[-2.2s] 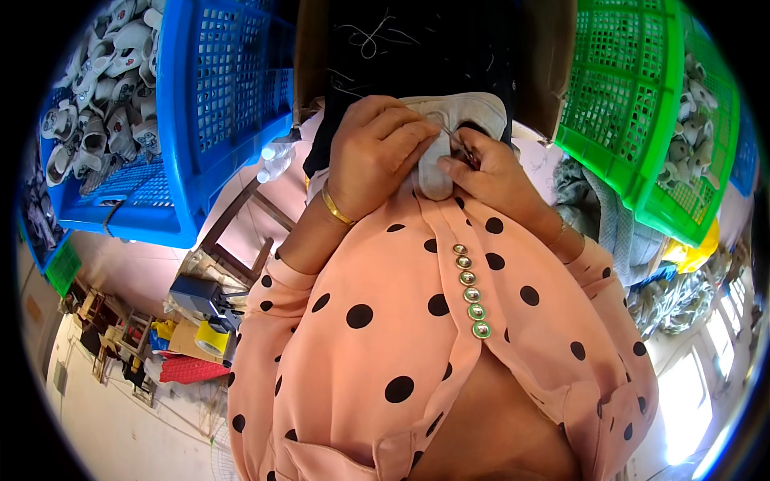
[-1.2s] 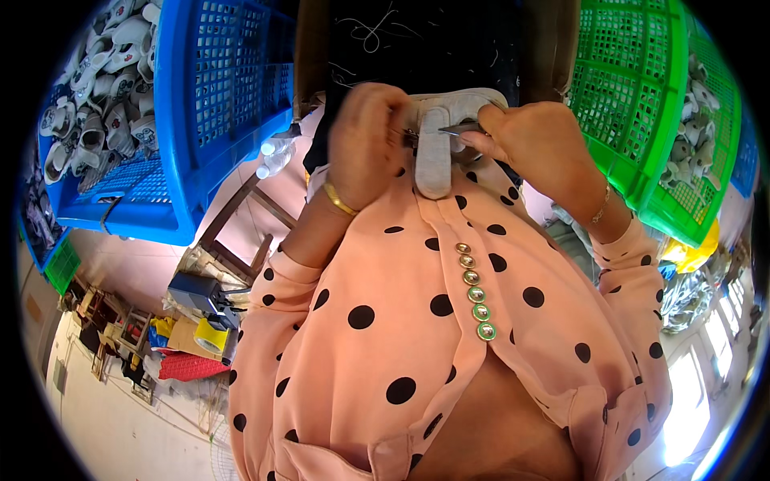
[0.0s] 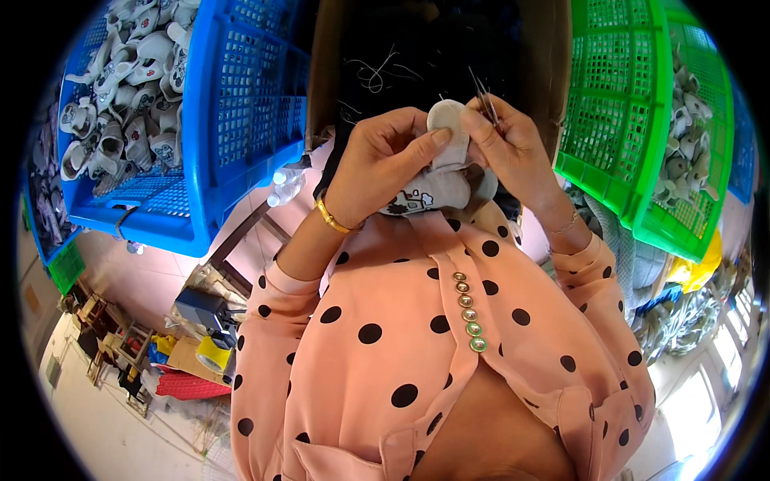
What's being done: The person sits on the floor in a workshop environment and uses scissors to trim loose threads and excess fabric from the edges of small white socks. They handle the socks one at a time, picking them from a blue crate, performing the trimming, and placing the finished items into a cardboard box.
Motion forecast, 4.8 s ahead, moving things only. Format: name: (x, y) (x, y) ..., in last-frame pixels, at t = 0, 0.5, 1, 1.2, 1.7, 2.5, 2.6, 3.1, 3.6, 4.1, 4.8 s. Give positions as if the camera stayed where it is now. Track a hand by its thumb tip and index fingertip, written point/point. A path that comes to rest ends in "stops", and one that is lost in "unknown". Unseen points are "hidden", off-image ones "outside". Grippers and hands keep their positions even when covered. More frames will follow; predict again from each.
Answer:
small white fabric shoe upper with strap and cartoon print: (443, 178) (441, 177) (437, 179) (438, 181) (445, 179) (436, 172) (432, 174) (426, 175) (419, 186) stops
small metal thread snips: (486, 103) (490, 130) (483, 130) (481, 125) (530, 75) (495, 97) (465, 116) (473, 109) (455, 153) (444, 150) (443, 151)
left hand: (445, 141)/(448, 138) (439, 133)/(445, 129) (434, 141)/(442, 131) (435, 145)/(441, 135) (449, 146)/(453, 142) (432, 122)/(443, 124) (430, 118)/(441, 120) (426, 130)/(420, 155) (411, 129)/(417, 138) stops
right hand: (464, 117)/(461, 122) (479, 144)/(524, 137) (476, 145)/(522, 143) (480, 135)/(515, 138) (496, 82)/(515, 71) (459, 100)/(474, 99) (442, 135)/(454, 129) (443, 122)/(454, 116) (445, 168)/(489, 151) (440, 161)/(477, 145) (437, 167)/(476, 157)

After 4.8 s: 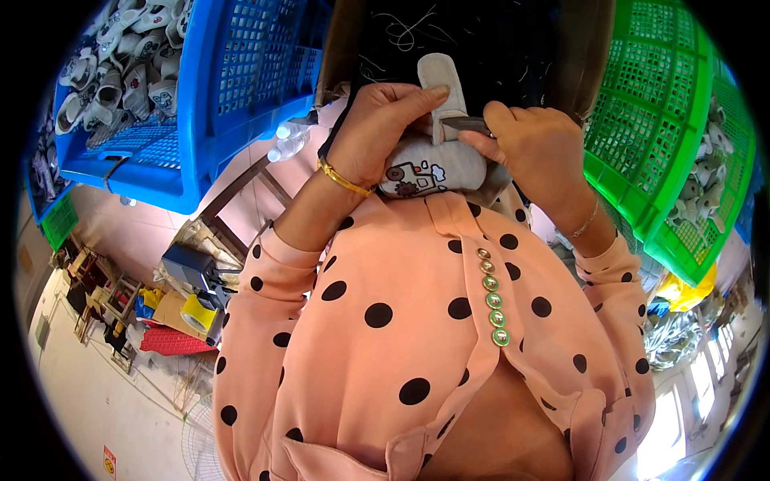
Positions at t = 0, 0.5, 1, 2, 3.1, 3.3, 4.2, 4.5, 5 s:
small white fabric shoe upper with strap and cartoon print: (440, 156) (450, 158) (452, 151) (482, 117) (455, 78) (467, 58) (473, 69) (483, 64) (484, 70)
small metal thread snips: (472, 124) (490, 101) (502, 98) (569, 27) outside (560, 19) (549, 15) (528, 19) (523, 25)
left hand: (441, 93)/(447, 106) (458, 95)/(458, 110) (387, 75)/(388, 88) (462, 78)/(482, 63) outside outside outside outside outside
right hand: (463, 139)/(506, 136) (465, 113)/(474, 118) (469, 105)/(477, 117) (519, 30)/(508, 49) outside (527, 46)/(610, 46) (499, 41)/(571, 46) (505, 47)/(576, 45) (499, 45)/(581, 64)

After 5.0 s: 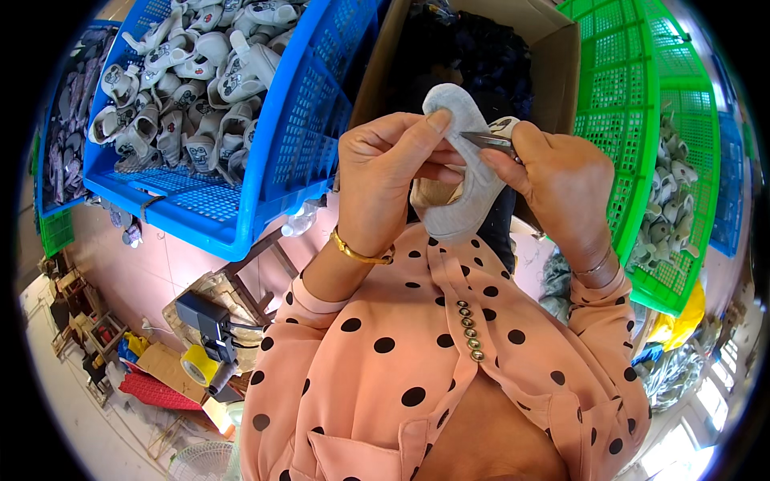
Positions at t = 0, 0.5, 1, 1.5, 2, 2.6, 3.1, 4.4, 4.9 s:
small white fabric shoe upper with strap and cartoon print: (472, 178) (477, 184) (475, 173) (493, 164) (488, 205) (487, 210) (529, 152) (464, 209) (457, 227)
small metal thread snips: (496, 142) (516, 126) (535, 114) (549, 96) (595, 117) (582, 196) (582, 130) hidden (487, 241)
left hand: (440, 117)/(451, 130) (462, 135)/(466, 125) (408, 106)/(402, 66) (477, 163)/(469, 147) (472, 185)/(472, 175) (482, 170)/(468, 182) (528, 202)/(553, 189) (447, 230)/(457, 219) (433, 244)/(445, 234)
right hand: (481, 158)/(531, 162) (484, 141)/(506, 143) (500, 121)/(506, 146) (518, 99)/(508, 129) (560, 105)/(576, 86) (564, 196)/(563, 176) (575, 138)/(551, 142) (496, 216)/(489, 203) (477, 249)/(494, 242)

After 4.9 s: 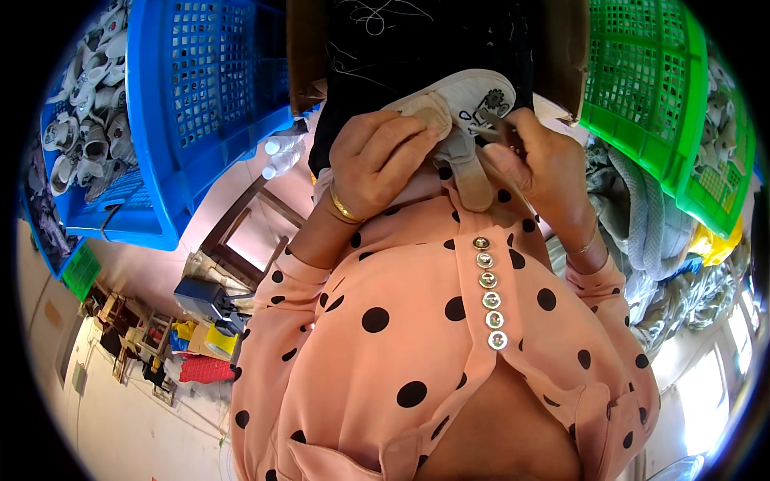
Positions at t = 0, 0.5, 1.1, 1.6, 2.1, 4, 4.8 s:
small white fabric shoe upper with strap and cartoon print: (448, 118) (440, 114) (443, 108) (444, 110) (452, 100) (459, 104) (447, 109)
small metal thread snips: (499, 132) (481, 130) (481, 127) (482, 134) (481, 135) (478, 133) (484, 126)
left hand: (419, 149)/(430, 132) (427, 149)/(435, 144) (424, 146)/(438, 137) (426, 149)/(435, 136) (439, 139)/(452, 119) (445, 123)/(439, 118) (388, 110)/(370, 77)
right hand: (484, 146)/(510, 133) (472, 145)/(501, 133) (473, 143)/(506, 135) (463, 139)/(469, 153) (458, 143)/(448, 143) (480, 142)/(501, 139) (469, 140)/(488, 124)

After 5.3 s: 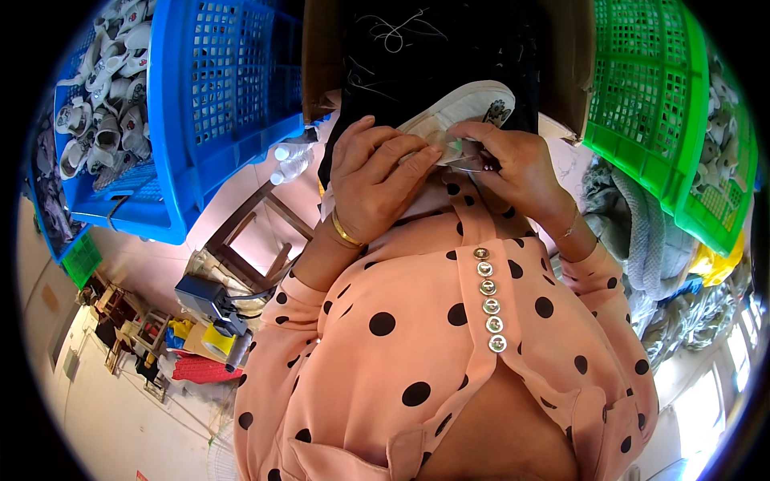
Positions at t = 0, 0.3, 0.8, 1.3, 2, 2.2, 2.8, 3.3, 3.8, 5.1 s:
small white fabric shoe upper with strap and cartoon print: (448, 126) (446, 129) (454, 123) (450, 130) (450, 130) (451, 129) (448, 125) (448, 134) (454, 145) (461, 135)
small metal thread snips: (476, 162) (474, 169) (471, 175) (487, 118) (462, 114) (461, 114) (458, 119) (455, 123) (455, 128) (476, 116)
left hand: (428, 164)/(435, 150) (418, 136)/(419, 119) (430, 122)/(430, 115) (425, 128)/(425, 114) (427, 120)/(431, 112) (425, 119)/(429, 112) (407, 150)/(400, 109) (414, 140)/(416, 123) (423, 145)/(425, 127) (433, 131)/(439, 128)
right hand: (473, 164)/(457, 132) (473, 166)/(453, 140) (473, 163)/(454, 138) (478, 135)/(517, 122) (467, 130)/(503, 121) (465, 128)/(498, 122) (468, 128)/(502, 114) (449, 137)/(456, 117) (455, 143)/(467, 133) (466, 128)/(466, 113)

